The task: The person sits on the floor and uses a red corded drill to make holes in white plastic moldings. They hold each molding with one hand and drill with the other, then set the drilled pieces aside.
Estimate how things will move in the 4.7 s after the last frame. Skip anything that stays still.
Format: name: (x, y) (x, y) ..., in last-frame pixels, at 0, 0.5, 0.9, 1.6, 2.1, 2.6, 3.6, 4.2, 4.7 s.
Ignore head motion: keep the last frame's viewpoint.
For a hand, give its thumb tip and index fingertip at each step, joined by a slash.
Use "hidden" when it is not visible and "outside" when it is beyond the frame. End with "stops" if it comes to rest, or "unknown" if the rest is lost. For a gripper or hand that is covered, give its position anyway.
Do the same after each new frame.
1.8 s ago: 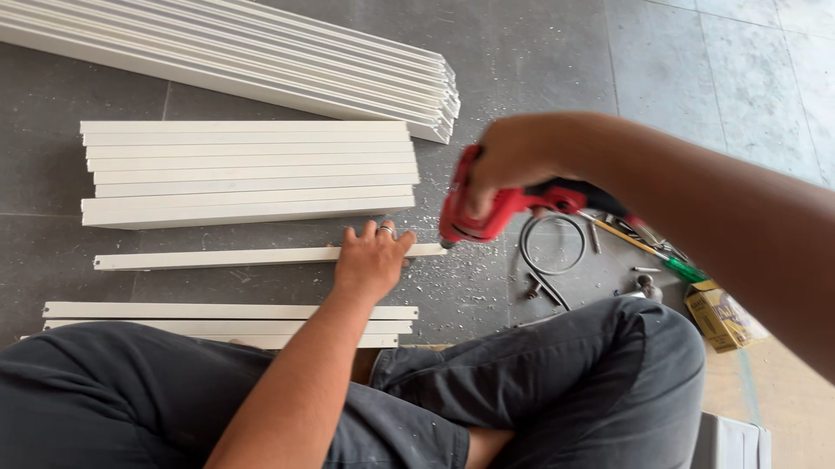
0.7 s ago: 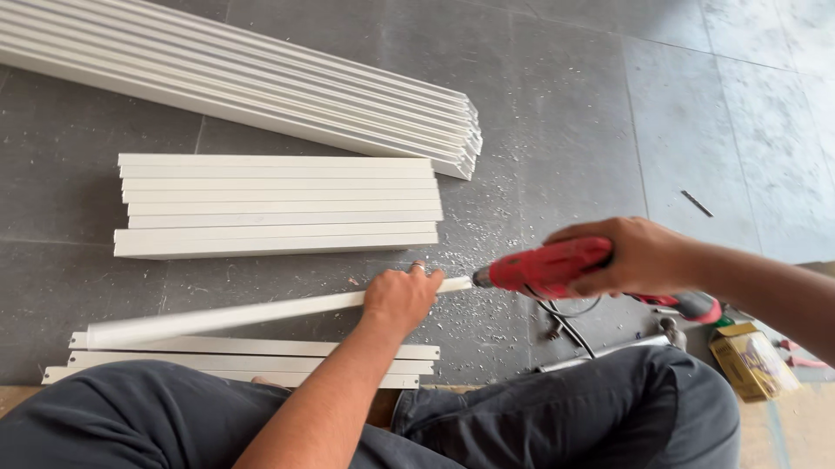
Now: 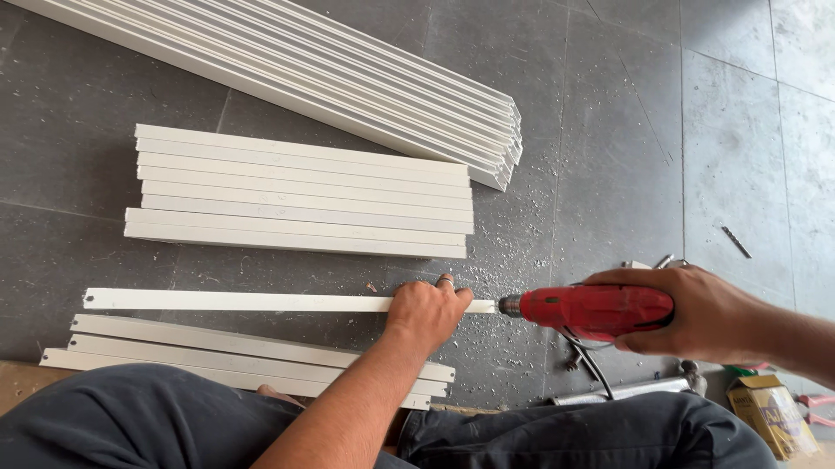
red corded drill: (594, 311) (591, 314) (593, 310) (591, 309) (587, 311) (586, 310) (617, 328) (600, 329) (596, 323)
white molding with notched ends: (287, 302) (288, 303) (286, 302) (287, 302) (290, 303) (289, 300) (307, 294) (309, 302) (311, 303)
right hand: (609, 349)/(583, 286) (610, 352)/(589, 289) (610, 350)/(585, 288) (615, 348)/(583, 285) (613, 351)/(573, 283) (605, 353)/(572, 283) (632, 372)/(616, 294) (615, 371)/(596, 297) (608, 360)/(593, 294)

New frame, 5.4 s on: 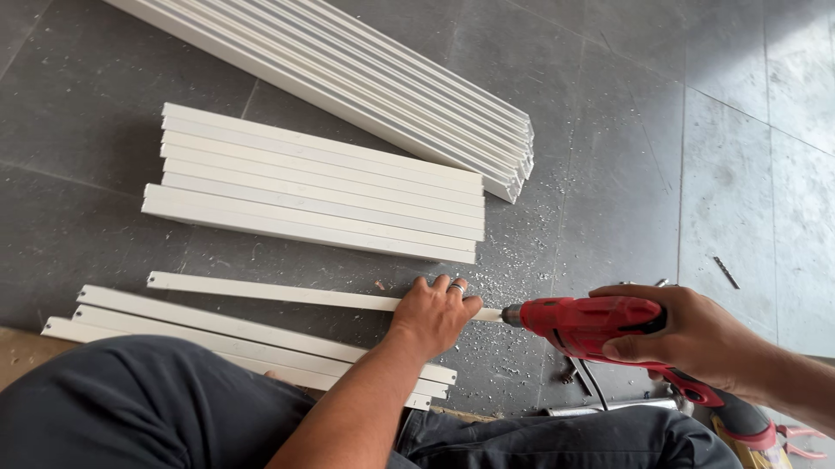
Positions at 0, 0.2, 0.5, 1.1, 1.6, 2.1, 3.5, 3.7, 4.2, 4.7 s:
red corded drill: (590, 324) (587, 326) (587, 327) (579, 327) (652, 282) (603, 295) (576, 285) (570, 282) hidden hidden
white molding with notched ends: (322, 297) (324, 297) (325, 296) (320, 297) (312, 292) (299, 293) (256, 307) hidden hidden hidden
bunch of notched white moldings: (254, 347) (254, 347) (254, 347) (254, 347) (254, 347) (254, 347) (267, 338) (207, 278) outside outside
left hand: (457, 311)/(464, 301) (458, 313)/(466, 302) (463, 314)/(471, 303) (460, 311)/(462, 299) (464, 318)/(457, 286) (415, 314)/(468, 315) (307, 383)/(342, 307) (249, 326)/(296, 248) outside outside/(3, 177)
right hand: (599, 353)/(595, 303) (595, 356)/(594, 304) (589, 360)/(586, 308) (578, 364)/(578, 305) (665, 310)/(665, 272) (619, 306)/(601, 291) (589, 289)/(577, 277) (584, 284)/(576, 277) unknown

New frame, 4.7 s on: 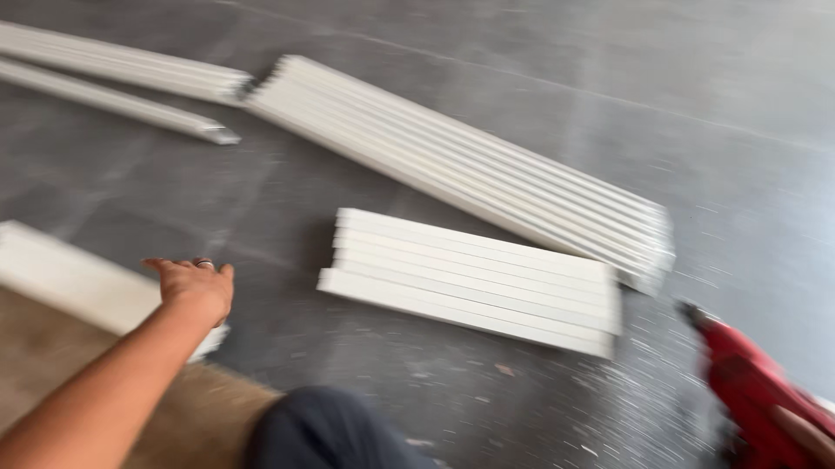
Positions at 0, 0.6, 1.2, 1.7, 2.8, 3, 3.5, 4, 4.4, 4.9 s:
red corded drill: hidden (757, 393) (773, 396) outside (789, 419) (790, 421) (787, 420) (787, 418) outside outside
white mitered molding: (463, 318) (452, 317) (474, 403) (468, 401) (466, 420) (466, 418) (464, 416) (473, 420) (462, 418) (473, 418)
white mitered molding: (465, 305) (447, 302) (444, 328) stops
left hand: (216, 327)/(236, 266) (474, 318)/(483, 289) (513, 408)/(528, 374) (577, 434)/(633, 434) (566, 427)/(622, 408) (561, 428)/(608, 422) (565, 423)/(622, 414) (583, 436)/(607, 388) (579, 432)/(574, 401) (611, 452)/(594, 397)

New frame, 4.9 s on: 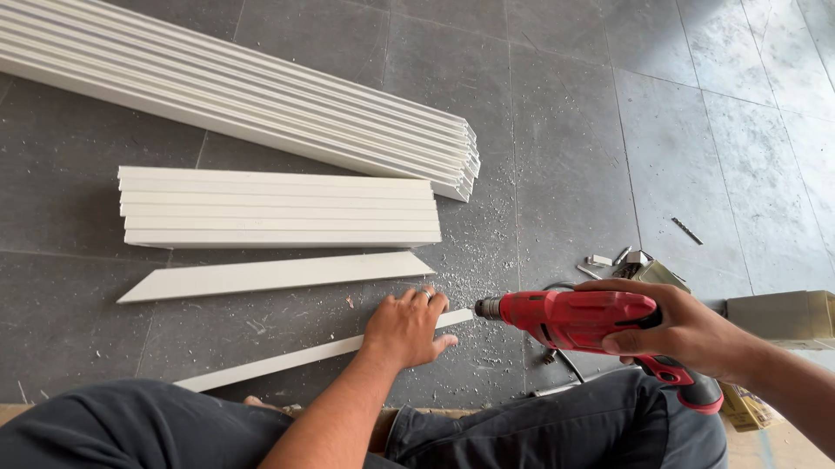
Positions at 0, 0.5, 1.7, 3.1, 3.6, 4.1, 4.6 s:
red corded drill: (577, 319) (579, 323) (575, 298) (557, 296) (557, 295) (551, 297) (559, 308)
white mitered molding: (320, 352) (324, 350) (303, 341) (311, 337) (311, 337) (314, 337) (322, 342)
left hand: (454, 342)/(438, 302) (498, 334)/(496, 294) (446, 331)/(437, 302) (450, 331)/(443, 302) (451, 331)/(444, 302) (454, 328)/(443, 304) (453, 323)/(450, 312)
right hand: (599, 345)/(581, 292) (600, 353)/(586, 294) (575, 320)/(561, 273) (565, 313)/(554, 271) (564, 313)/(558, 272) (564, 324)/(551, 280) (575, 335)/(563, 291)

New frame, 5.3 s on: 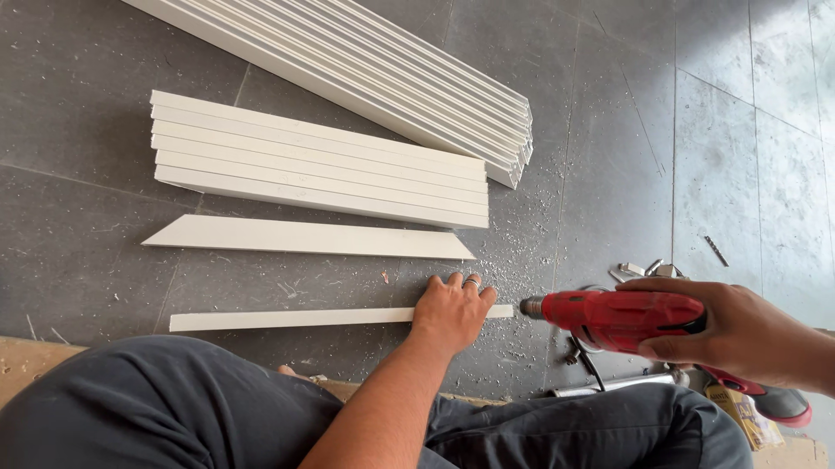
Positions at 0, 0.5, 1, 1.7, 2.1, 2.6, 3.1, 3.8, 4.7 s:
red corded drill: (620, 319) (614, 324) (614, 324) (606, 325) (611, 329) (602, 329) (602, 330) (599, 330) (571, 324)
right hand: (644, 354)/(634, 300) (624, 357)/(624, 301) (628, 358)/(622, 302) (617, 366)/(606, 306) (620, 370)/(610, 306) (621, 371)/(609, 310) (620, 373)/(604, 308) (628, 373)/(601, 306) (594, 369)/(557, 306)

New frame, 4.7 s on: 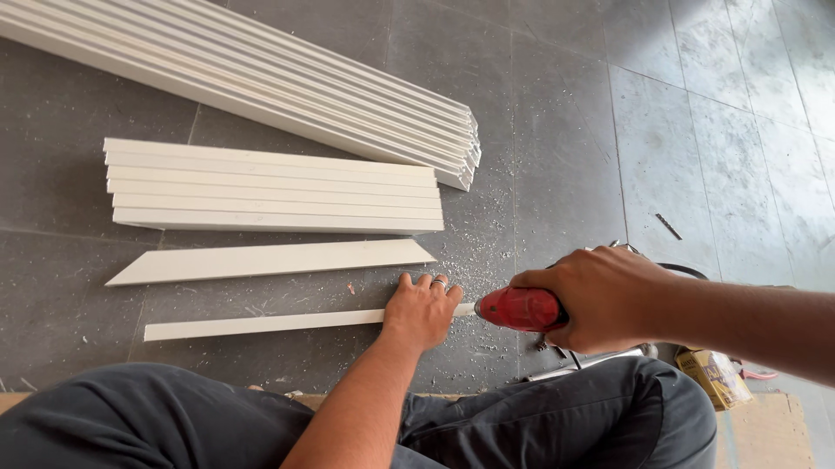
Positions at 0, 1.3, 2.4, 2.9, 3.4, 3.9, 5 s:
red corded drill: (524, 309) (588, 284) (531, 300) (552, 297) (558, 301) (600, 286) (551, 260)
white mitered molding: (309, 320) (300, 317) (299, 320) (299, 319) (298, 313) (299, 314) (407, 311)
left hand: (441, 308)/(449, 292) (436, 318)/(431, 291) (442, 319)/(439, 291) (439, 320)/(437, 293) (435, 320)/(432, 296) (433, 320)/(432, 294) (489, 294)/(523, 247)
right hand: (547, 347)/(511, 294) (603, 324)/(579, 253) (557, 335)/(526, 280) (575, 326)/(545, 275) (580, 324)/(547, 277) (622, 316)/(593, 262) (578, 267)/(548, 258)

